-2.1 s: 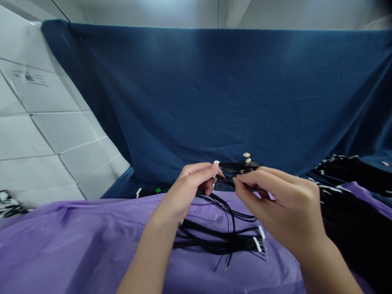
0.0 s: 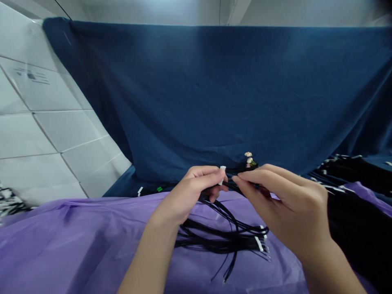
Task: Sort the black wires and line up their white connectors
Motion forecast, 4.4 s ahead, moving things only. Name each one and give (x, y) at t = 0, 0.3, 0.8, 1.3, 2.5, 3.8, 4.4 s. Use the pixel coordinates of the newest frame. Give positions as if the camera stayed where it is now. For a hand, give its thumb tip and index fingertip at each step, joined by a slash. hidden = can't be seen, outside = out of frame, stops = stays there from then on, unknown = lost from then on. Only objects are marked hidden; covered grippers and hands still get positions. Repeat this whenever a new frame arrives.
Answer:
black wire bundle with white connectors: (229, 185) (229, 186) (229, 174) (227, 183) (227, 176) (228, 174) (230, 179)
left hand: (229, 169)/(225, 189) (228, 170)/(221, 192) (208, 156)/(215, 169) (206, 157)/(214, 181) (204, 155)/(215, 170) (213, 154)/(216, 169) (219, 160)/(221, 174)
right hand: (245, 179)/(243, 189) (243, 180)/(240, 187) (306, 149)/(297, 146) (226, 186)/(221, 189) (242, 193)/(241, 195) (370, 160)/(346, 147) (250, 176)/(246, 180)

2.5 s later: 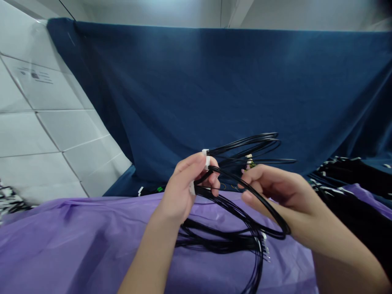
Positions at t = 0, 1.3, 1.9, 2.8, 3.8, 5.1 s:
black wire bundle with white connectors: (230, 176) (231, 174) (233, 179) (232, 179) (234, 182) (232, 171)
left hand: (207, 154)/(218, 170) (216, 154)/(219, 169) (222, 159)/(223, 174) (223, 160)/(226, 176) (228, 166)/(230, 183) (217, 156)/(221, 170)
right hand: (245, 192)/(243, 194) (369, 160)/(346, 148) (251, 176)/(248, 179) (248, 179)/(243, 180) (244, 176)/(240, 178) (257, 165)/(267, 155)

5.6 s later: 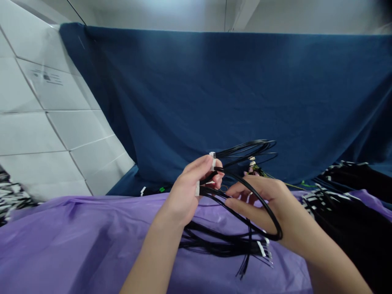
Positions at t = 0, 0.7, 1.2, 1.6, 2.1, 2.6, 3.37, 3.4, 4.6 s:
left hand: (214, 154)/(221, 168) (215, 155)/(221, 170) (219, 156)/(222, 172) (215, 153)/(220, 168) (216, 155)/(219, 168) (221, 158)/(226, 173) (227, 160)/(230, 177) (226, 161)/(230, 177) (213, 152)/(219, 166)
right hand: (228, 200)/(232, 204) (247, 182)/(244, 191) (270, 163)/(258, 155) (314, 145)/(303, 145) (323, 165)/(330, 162) (254, 182)/(256, 183) (254, 180)/(253, 181) (254, 179)/(252, 181) (279, 155)/(284, 149)

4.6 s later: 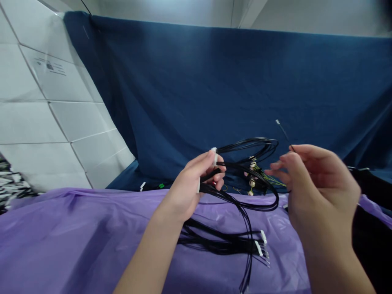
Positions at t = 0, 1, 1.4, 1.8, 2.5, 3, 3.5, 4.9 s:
black wire bundle with white connectors: (236, 167) (237, 166) (240, 171) (237, 171) (238, 175) (242, 181) stops
left hand: (217, 149)/(223, 163) (219, 147)/(222, 161) (224, 151)/(231, 168) (222, 153)/(228, 167) (228, 157)/(231, 173) (235, 161)/(240, 180) stops
right hand: (285, 154)/(290, 149) (350, 150)/(348, 149) (300, 168)/(317, 158) (268, 183)/(269, 188) unknown

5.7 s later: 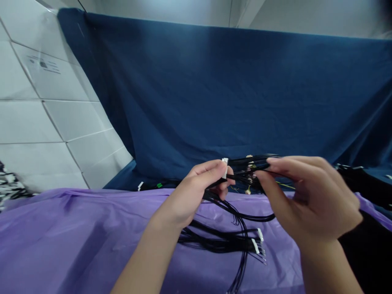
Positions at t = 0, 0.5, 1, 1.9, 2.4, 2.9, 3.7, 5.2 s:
black wire bundle with white connectors: (239, 177) (235, 164) (237, 177) (238, 169) (237, 172) (234, 171) (238, 177) (238, 175)
left hand: (229, 161)/(233, 176) (212, 146)/(219, 160) (217, 155)/(229, 170) (219, 151)/(227, 165) (221, 153)/(226, 170) (219, 153)/(223, 167) (231, 160)/(236, 176) (219, 154)/(226, 168)
right hand: (260, 176)/(261, 170) (239, 180)/(243, 195) (228, 193)/(222, 193) (289, 175)/(280, 187) (298, 145)/(286, 145) (304, 169)/(296, 167) (255, 178)/(251, 178) (238, 193)/(234, 195)

